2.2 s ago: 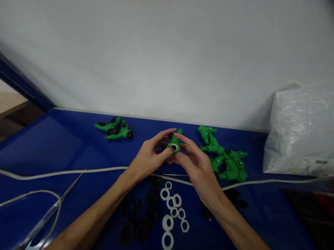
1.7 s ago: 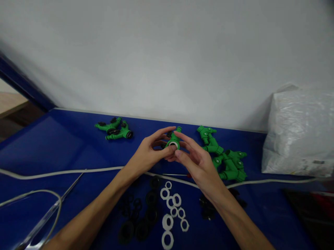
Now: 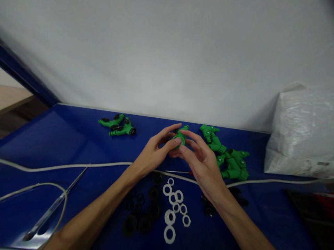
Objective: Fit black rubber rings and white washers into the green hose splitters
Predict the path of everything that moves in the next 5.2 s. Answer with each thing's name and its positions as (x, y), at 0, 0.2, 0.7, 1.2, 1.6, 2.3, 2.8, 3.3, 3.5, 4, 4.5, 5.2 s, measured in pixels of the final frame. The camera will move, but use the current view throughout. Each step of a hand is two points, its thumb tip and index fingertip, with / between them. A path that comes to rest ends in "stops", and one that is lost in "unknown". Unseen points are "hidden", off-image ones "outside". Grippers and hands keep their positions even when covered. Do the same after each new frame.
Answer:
green hose splitter: (180, 137) (180, 139) (180, 142) (180, 142) (180, 142) (179, 140) (181, 138) (181, 138) (181, 140) (179, 144) (178, 145) (181, 140)
left hand: (180, 139)/(182, 126) (179, 134)/(179, 125) (181, 138)/(181, 127) (181, 140)/(181, 127) (181, 140)/(182, 127) (179, 137)/(179, 129) (181, 139)/(176, 130) (180, 139)/(178, 131) (181, 139)/(178, 131) (180, 141)/(180, 131) (179, 140)/(178, 131) (178, 138)/(176, 126)
right hand: (182, 145)/(182, 132) (185, 143)/(183, 132) (184, 144)/(178, 136) (184, 146)/(180, 138) (184, 145)/(180, 138) (183, 142)/(182, 135) (185, 142)/(189, 141) (183, 143)/(189, 142) (183, 144)/(189, 141) (176, 149)/(185, 143) (176, 150)/(183, 142) (181, 145)/(183, 132)

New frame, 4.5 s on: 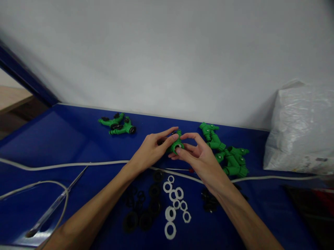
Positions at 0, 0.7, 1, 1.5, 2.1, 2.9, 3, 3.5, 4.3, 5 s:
left hand: (178, 137)/(178, 129) (178, 136)/(176, 124) (179, 140)/(179, 127) (176, 143)/(177, 127) (179, 144)/(181, 129) (181, 144)/(184, 131) (180, 144)/(183, 131) (181, 140)/(184, 130) (179, 136)/(176, 124) (176, 130)/(175, 148)
right hand: (176, 147)/(183, 140) (181, 142)/(182, 129) (179, 146)/(179, 134) (179, 149)/(177, 133) (180, 147)/(177, 135) (181, 147)/(180, 136) (180, 147)/(179, 136) (179, 148)/(180, 136) (180, 146)/(182, 133) (175, 149)/(175, 134)

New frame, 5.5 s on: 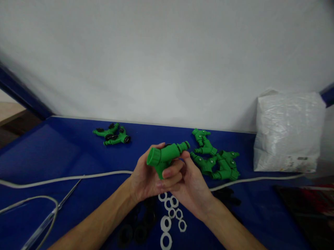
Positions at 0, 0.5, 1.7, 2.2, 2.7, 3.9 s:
green hose splitter: (166, 156) (170, 155) (161, 150) (161, 152) stops
left hand: (166, 144)/(186, 156) (168, 144)/(186, 160) (167, 140)/(170, 148) (167, 142)/(169, 148) (169, 144)/(169, 153) (169, 145)/(170, 151)
right hand: (181, 145)/(160, 160) (171, 154)/(159, 162) (171, 156)/(167, 147) (172, 157)/(164, 148) (168, 158)/(173, 159) (168, 159)/(173, 155)

